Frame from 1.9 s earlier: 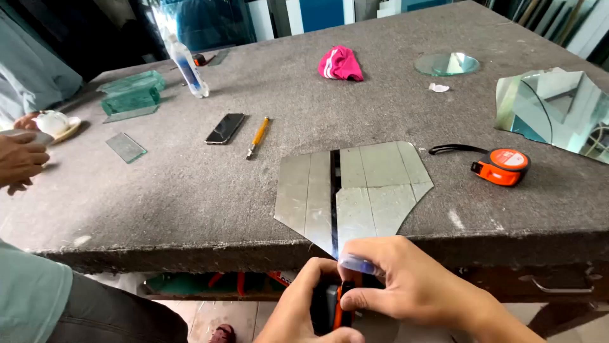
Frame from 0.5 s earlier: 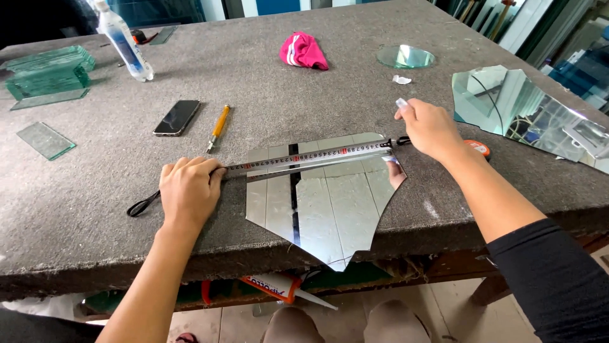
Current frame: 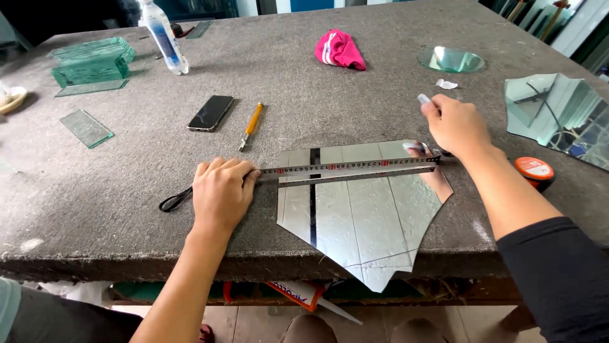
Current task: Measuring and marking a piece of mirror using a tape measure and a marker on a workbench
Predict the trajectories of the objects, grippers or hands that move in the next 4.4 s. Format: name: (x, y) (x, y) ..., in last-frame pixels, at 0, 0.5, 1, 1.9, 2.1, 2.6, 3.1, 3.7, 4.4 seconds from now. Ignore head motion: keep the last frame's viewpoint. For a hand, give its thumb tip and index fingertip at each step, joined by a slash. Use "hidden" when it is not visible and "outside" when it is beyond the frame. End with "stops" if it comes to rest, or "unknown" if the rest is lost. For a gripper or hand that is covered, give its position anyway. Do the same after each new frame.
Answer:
white marker with blue tip: hidden (412, 131) (394, 130) (368, 155) (368, 156) (367, 156) (368, 156) (387, 148) (374, 157)
translucent bluish marker cap: (424, 100) (423, 111) (421, 122) stops
right hand: (428, 105)/(431, 110) (393, 103)/(392, 102) (372, 132)/(361, 139) (349, 157)/(360, 160) (345, 155)/(357, 162) (343, 158)/(355, 164) (347, 159)/(358, 164) (370, 145)/(382, 152) (356, 158)/(367, 164)

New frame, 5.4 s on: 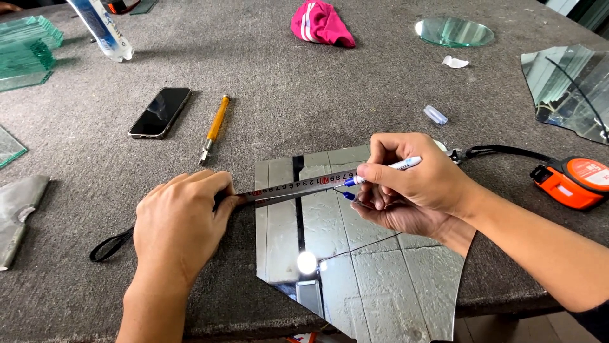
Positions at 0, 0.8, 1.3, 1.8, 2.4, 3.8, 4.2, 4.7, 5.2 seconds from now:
black and orange tape measure with steel blade: (224, 197) (223, 198) (223, 198) (222, 198) (220, 200) (241, 198) (246, 185) (247, 183) (241, 195)
white marker with blue tip: (382, 172) (390, 170) (389, 170) (388, 172) (396, 170) hidden hidden hidden (398, 151)
left hand: (232, 198)/(224, 206) (232, 198)/(224, 207) (233, 199)/(223, 206) (233, 199)/(225, 207) (232, 200)/(224, 207) (242, 202)/(235, 198) (249, 187)/(243, 190) (258, 181)/(243, 187) (235, 192)/(233, 191)
right hand: (353, 173)/(369, 181) (366, 171)/(381, 178) (366, 171)/(380, 178) (366, 173)/(382, 180) (373, 171)/(387, 177) unknown

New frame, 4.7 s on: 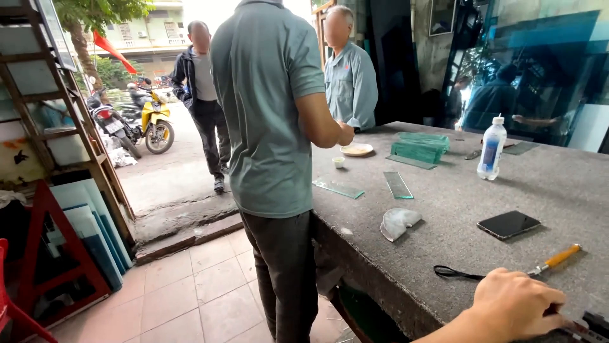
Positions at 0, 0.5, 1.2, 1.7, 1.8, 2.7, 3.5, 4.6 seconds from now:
black and orange tape measure with steel blade: (554, 316) (542, 319) (534, 311) stops
left hand: (572, 324)/(543, 316) (538, 312)/(534, 310) (550, 323)/(530, 314) (547, 323)/(535, 317) stops

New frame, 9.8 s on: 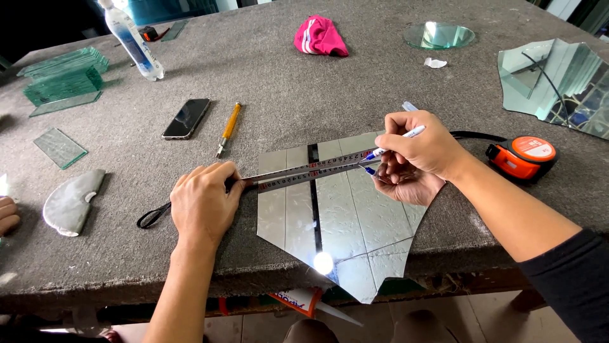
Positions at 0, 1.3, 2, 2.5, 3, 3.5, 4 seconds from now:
white marker with blue tip: (394, 143) (401, 141) (403, 140) (398, 139) (347, 146) (345, 155) (343, 157)
right hand: (380, 148)/(393, 153) (385, 146)/(397, 150) (386, 142)/(398, 146) (378, 140)/(392, 146) (326, 145)/(332, 148) (329, 159)/(333, 158) (327, 161)/(332, 162)

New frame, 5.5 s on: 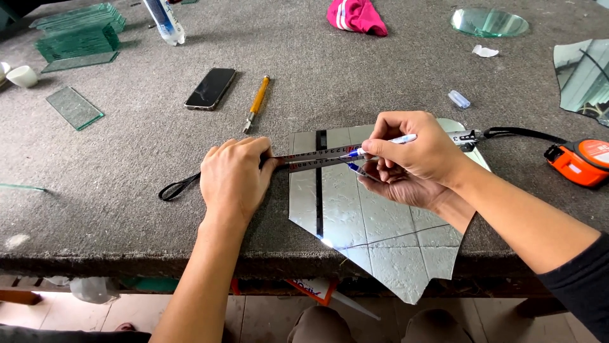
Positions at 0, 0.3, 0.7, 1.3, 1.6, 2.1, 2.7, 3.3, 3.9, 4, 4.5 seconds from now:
white marker with blue tip: (382, 146) (381, 147) (381, 147) (384, 139) (374, 145) (374, 146) (374, 147) (372, 138) stops
right hand: (362, 151)/(366, 153) (361, 151)/(366, 153) (362, 152)/(367, 154) (364, 141)/(372, 145) (356, 149)/(361, 152) (355, 150)/(360, 152) (355, 152)/(360, 154) (354, 138)/(362, 144) (351, 143)/(359, 149) (353, 141)/(360, 146) (351, 145)/(358, 149)

